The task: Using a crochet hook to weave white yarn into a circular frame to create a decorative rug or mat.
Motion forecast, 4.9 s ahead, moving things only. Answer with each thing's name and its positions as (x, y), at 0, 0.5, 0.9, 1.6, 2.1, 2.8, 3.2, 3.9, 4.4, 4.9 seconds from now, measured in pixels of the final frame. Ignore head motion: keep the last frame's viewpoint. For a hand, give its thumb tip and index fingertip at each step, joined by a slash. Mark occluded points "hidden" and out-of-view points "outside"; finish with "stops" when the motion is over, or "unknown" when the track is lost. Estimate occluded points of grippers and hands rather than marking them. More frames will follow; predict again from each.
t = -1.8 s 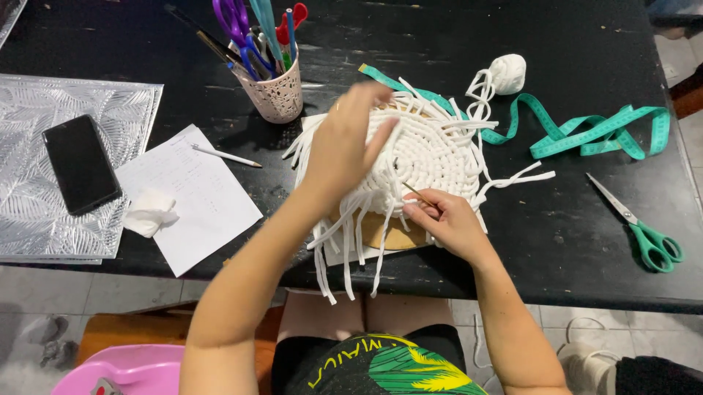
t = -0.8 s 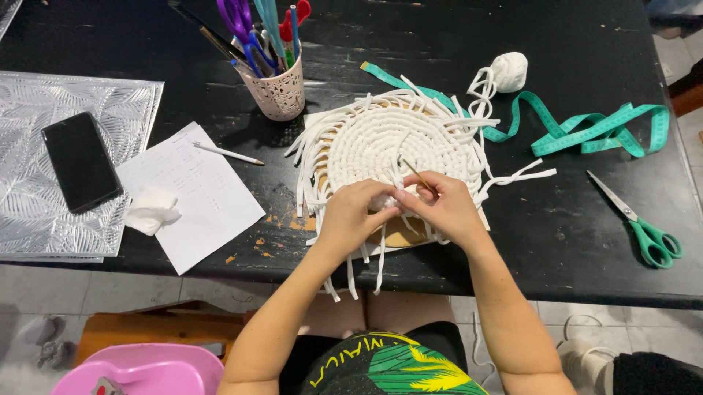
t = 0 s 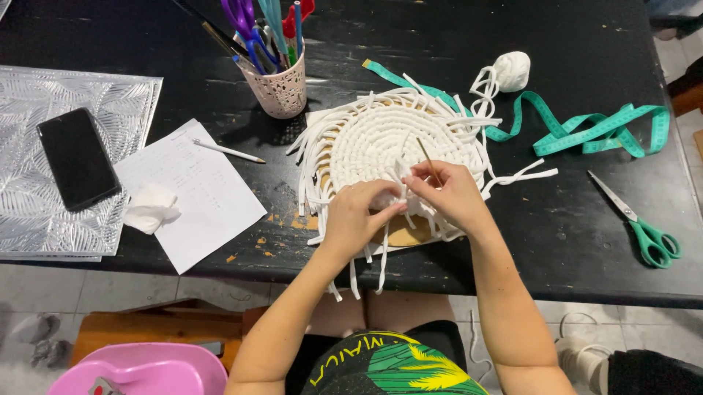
gold metal crochet hook: (433, 169) (435, 167) (431, 167) (417, 232) (405, 250) (424, 289) (364, 334) (398, 284) (430, 237) (428, 233)
left hand: (405, 208)/(400, 193) (402, 207)/(398, 192) (409, 210)/(389, 199) (401, 212)/(398, 196) (407, 209)/(406, 196) (406, 199)/(402, 201) (406, 199)/(393, 208) (407, 199)/(385, 211) (404, 197)/(402, 201) (404, 195)/(399, 203)
right hand: (408, 180)/(408, 174) (403, 174)/(402, 167) (407, 183)/(409, 181) (406, 217)/(404, 215) (399, 227)/(402, 219) (450, 250)/(447, 248) (419, 322)/(450, 322) (385, 326)/(361, 318) (447, 254)/(443, 244) (444, 257)/(438, 241)

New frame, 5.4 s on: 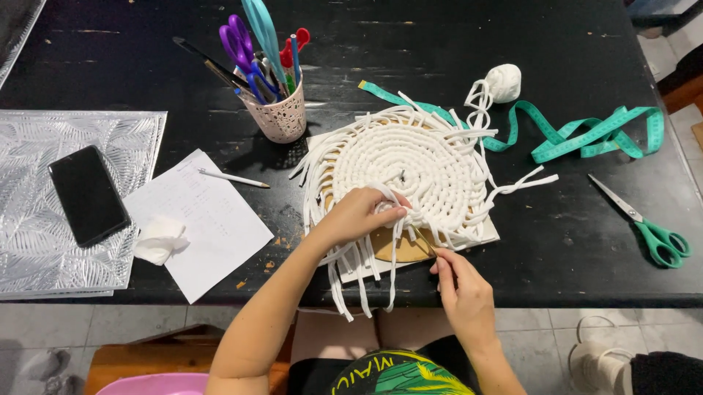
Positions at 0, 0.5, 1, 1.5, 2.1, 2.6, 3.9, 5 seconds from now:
gold metal crochet hook: (428, 245) (430, 242) (435, 233) (437, 232) (442, 220) (446, 232) (440, 212) (548, 225)
left hand: (406, 210)/(400, 221) (408, 206)/(406, 213) (402, 211)/(396, 203) (405, 225)/(402, 206) (399, 217)/(393, 214) (411, 223)/(409, 220) (408, 224)/(406, 218) (415, 237)/(398, 215)
right hand: (441, 264)/(436, 253) (443, 254)/(439, 245) (448, 246)/(443, 236) (469, 242)/(459, 237) (485, 227)/(470, 222) (482, 245)/(464, 235) (463, 197)/(463, 200) (569, 239)/(560, 229)

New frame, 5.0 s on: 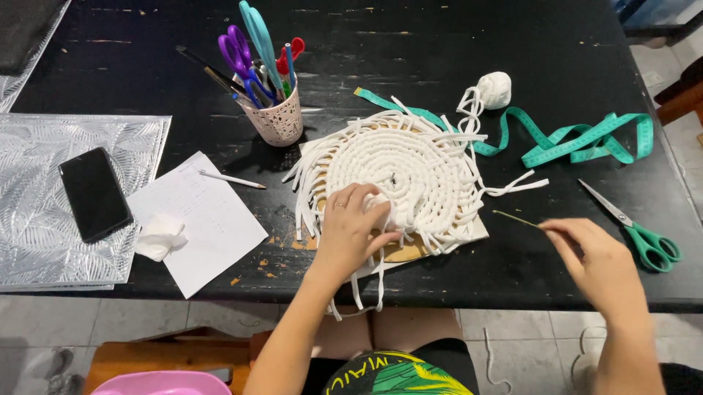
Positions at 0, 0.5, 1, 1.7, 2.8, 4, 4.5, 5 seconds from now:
gold metal crochet hook: (529, 224) (544, 249) stops
left hand: (400, 234)/(385, 213) (396, 248)/(391, 237) (390, 282)/(391, 285) (370, 260)/(370, 253) (371, 267)/(372, 262) (366, 268)/(360, 258) (345, 342)/(343, 322) (352, 243)/(341, 225)
right hand: (551, 238)/(543, 228) (471, 256)/(466, 241) (420, 279)/(416, 278) (400, 265)/(394, 263) (405, 249)/(399, 243) (389, 252)/(399, 255) stops

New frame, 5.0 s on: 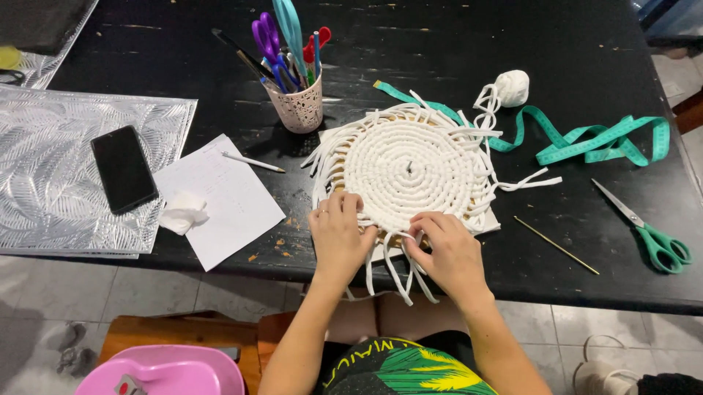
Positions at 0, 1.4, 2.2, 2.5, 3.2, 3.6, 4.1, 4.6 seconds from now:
left hand: (367, 229)/(358, 210) (395, 268)/(395, 262) (412, 265)/(408, 268) (403, 222)/(401, 221) (407, 249)/(404, 238) (411, 259)/(389, 260) (398, 232)/(395, 235) (397, 239)/(393, 237)
right hand: (408, 238)/(416, 238) (411, 266)/(419, 256) (413, 241)/(404, 239) (417, 238)/(419, 223) (411, 247)/(412, 244) (413, 245)/(416, 245) (424, 244)/(423, 238) (413, 236)/(412, 234)

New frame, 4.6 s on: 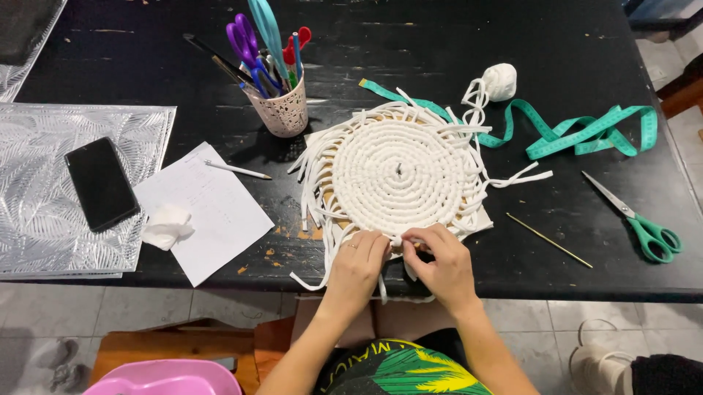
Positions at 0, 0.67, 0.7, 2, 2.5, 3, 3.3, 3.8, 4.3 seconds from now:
left hand: (390, 245)/(385, 244) (369, 259)/(373, 257) (368, 257)/(371, 260) (403, 234)/(398, 233) (399, 247)/(395, 245) (398, 247)/(398, 245) (386, 246)/(391, 244) (377, 261)/(373, 259) (402, 240)/(391, 238)
right hand: (406, 241)/(404, 239) (404, 239)/(408, 237) (404, 239)/(408, 238) (408, 241)/(407, 240) (405, 247)/(408, 246) (403, 247)/(404, 244) (411, 246)/(412, 239) (407, 240)/(412, 239) (416, 240)/(418, 234)

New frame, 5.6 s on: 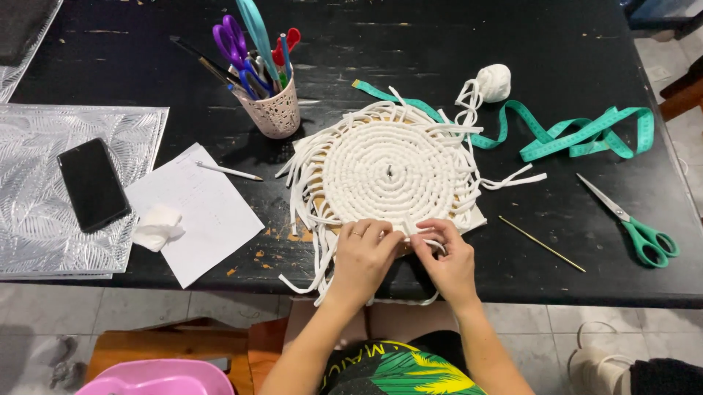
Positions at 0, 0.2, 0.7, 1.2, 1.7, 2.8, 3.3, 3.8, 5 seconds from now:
left hand: (401, 238)/(400, 237) (399, 239)/(400, 238) (393, 249)/(390, 253) (395, 247)/(394, 248) (402, 243)/(396, 242) (389, 247)/(392, 256) (412, 244)/(412, 243) (392, 244)/(394, 239) (399, 242)/(398, 241)
right hand: (412, 237)/(416, 228) (405, 240)/(407, 235) (408, 243)/(408, 234) (410, 232)/(421, 221) (407, 247)/(412, 231) (413, 237)/(416, 235) (426, 233)/(412, 235) (410, 244)/(418, 237) (424, 246)/(421, 237)

